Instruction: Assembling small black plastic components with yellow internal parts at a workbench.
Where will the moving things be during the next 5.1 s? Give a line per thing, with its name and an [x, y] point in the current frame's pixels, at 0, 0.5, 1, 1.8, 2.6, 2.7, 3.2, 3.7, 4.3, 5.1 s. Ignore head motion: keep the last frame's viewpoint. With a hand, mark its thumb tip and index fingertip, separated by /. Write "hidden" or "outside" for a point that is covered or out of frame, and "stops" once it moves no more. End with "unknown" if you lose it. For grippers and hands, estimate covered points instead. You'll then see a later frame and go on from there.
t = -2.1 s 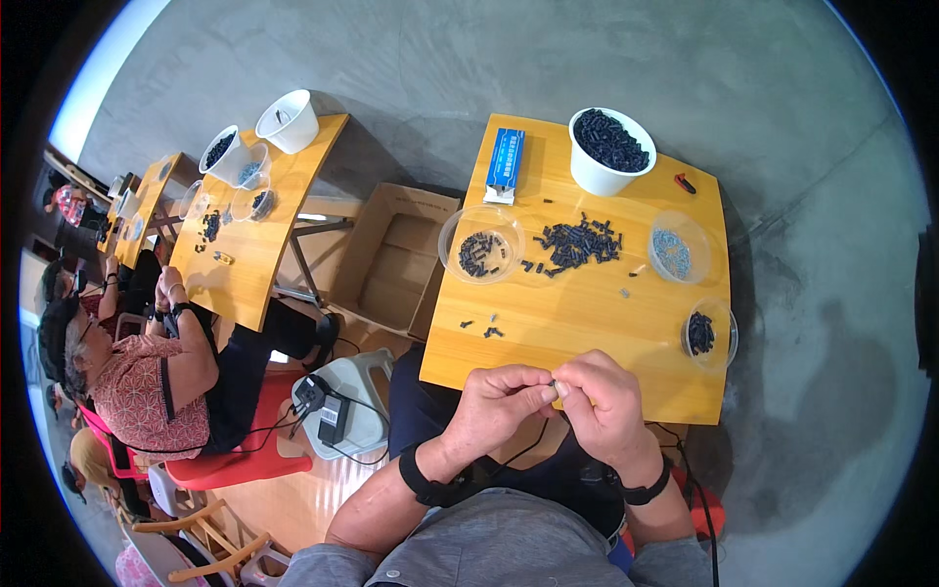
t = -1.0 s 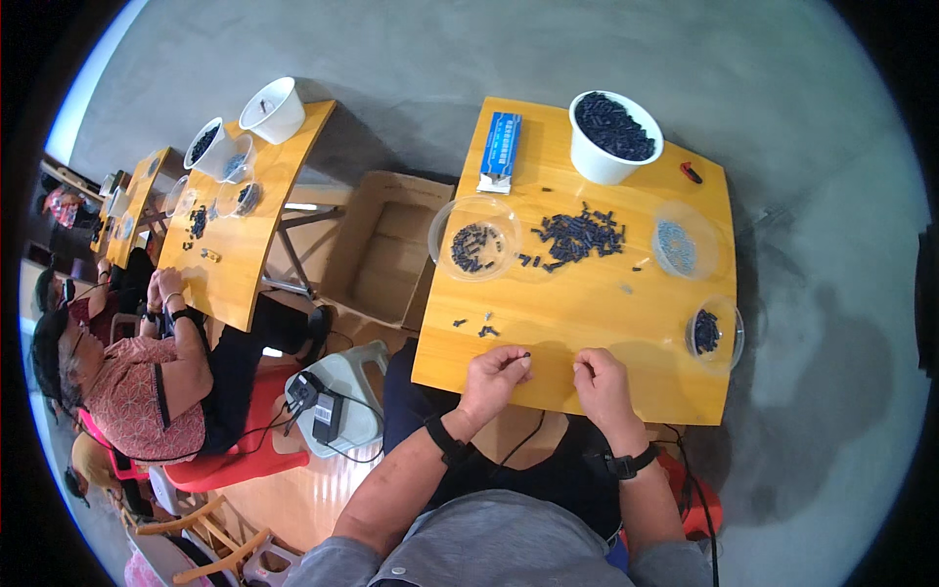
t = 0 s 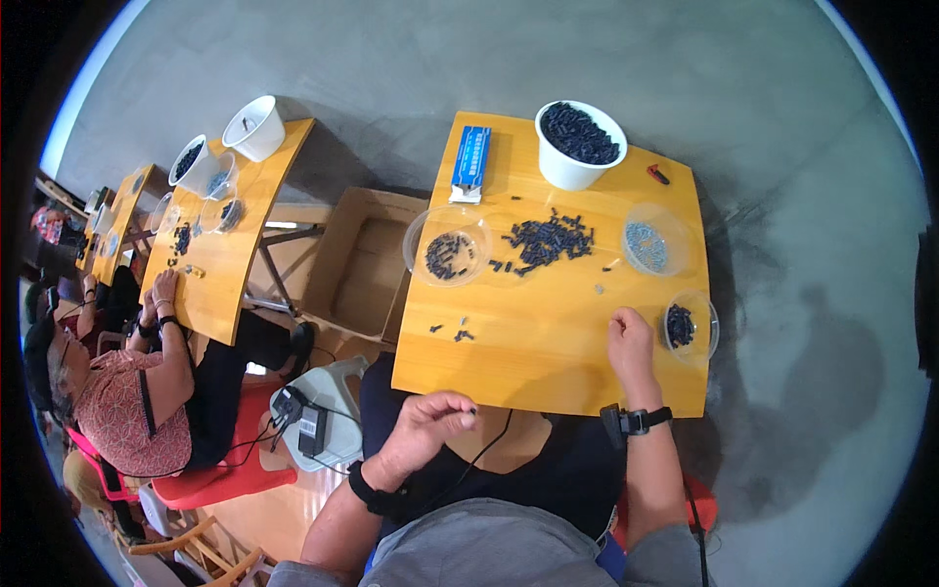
small black plastic housing: [471, 411] [485, 412] [494, 416] [581, 371] [542, 384] [540, 383] [538, 387] [535, 419] [533, 427] [523, 416]
tiny light blue insert: hidden hidden hidden [580, 322] hidden hidden hidden [543, 431] [538, 437] hidden
left hand: [469, 419]/[473, 414] [485, 419]/[487, 415] [495, 425]/[496, 419] [577, 377]/[581, 368] [542, 392]/[544, 386] [539, 392]/[542, 387] [534, 395]/[540, 386] [533, 429]/[537, 423] [531, 436]/[540, 429] [528, 437]/[535, 433]
right hand: [615, 323]/[615, 321] [605, 296]/[603, 289] [620, 283]/[629, 265] [618, 282]/[623, 270] [582, 322]/[582, 318] [585, 320]/[587, 316] [589, 367]/[580, 364] [552, 423]/[548, 421] [549, 433]/[544, 432] [545, 438]/[535, 435]

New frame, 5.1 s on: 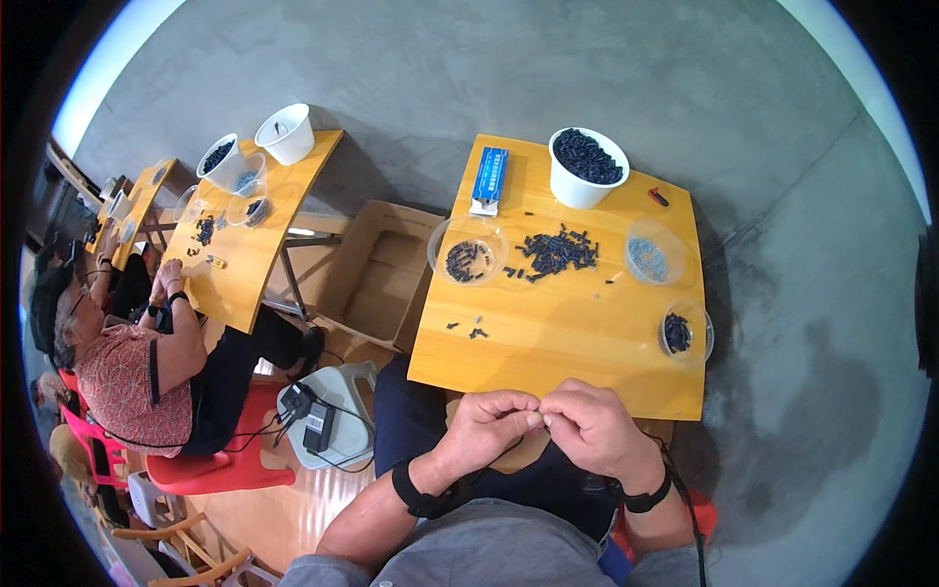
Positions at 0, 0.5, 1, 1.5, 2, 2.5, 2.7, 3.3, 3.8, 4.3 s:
small black plastic housing: [532, 402] [526, 400] [523, 394] [522, 399] [519, 395] [511, 391] [505, 386] [498, 354] [526, 389] [527, 409]
small black plastic tube piece: hidden hidden hidden hidden hidden hidden hidden [552, 305] [537, 375] [534, 403]
left hand: [537, 418]/[544, 415] [523, 408]/[528, 403] [520, 402]/[523, 396] [520, 407]/[523, 400] [518, 404]/[520, 398] [510, 398]/[512, 393] [504, 393]/[505, 389] [495, 361]/[500, 355] [521, 400]/[527, 389] [522, 416]/[532, 407]
right hand: [554, 416]/[545, 411] [562, 305]/[559, 299] [562, 284]/[561, 269] [556, 283]/[552, 269] [562, 287]/[557, 273] [545, 288]/[544, 280] [540, 288]/[543, 284] [561, 304]/[556, 301] [550, 377]/[541, 371] [548, 403]/[542, 396]

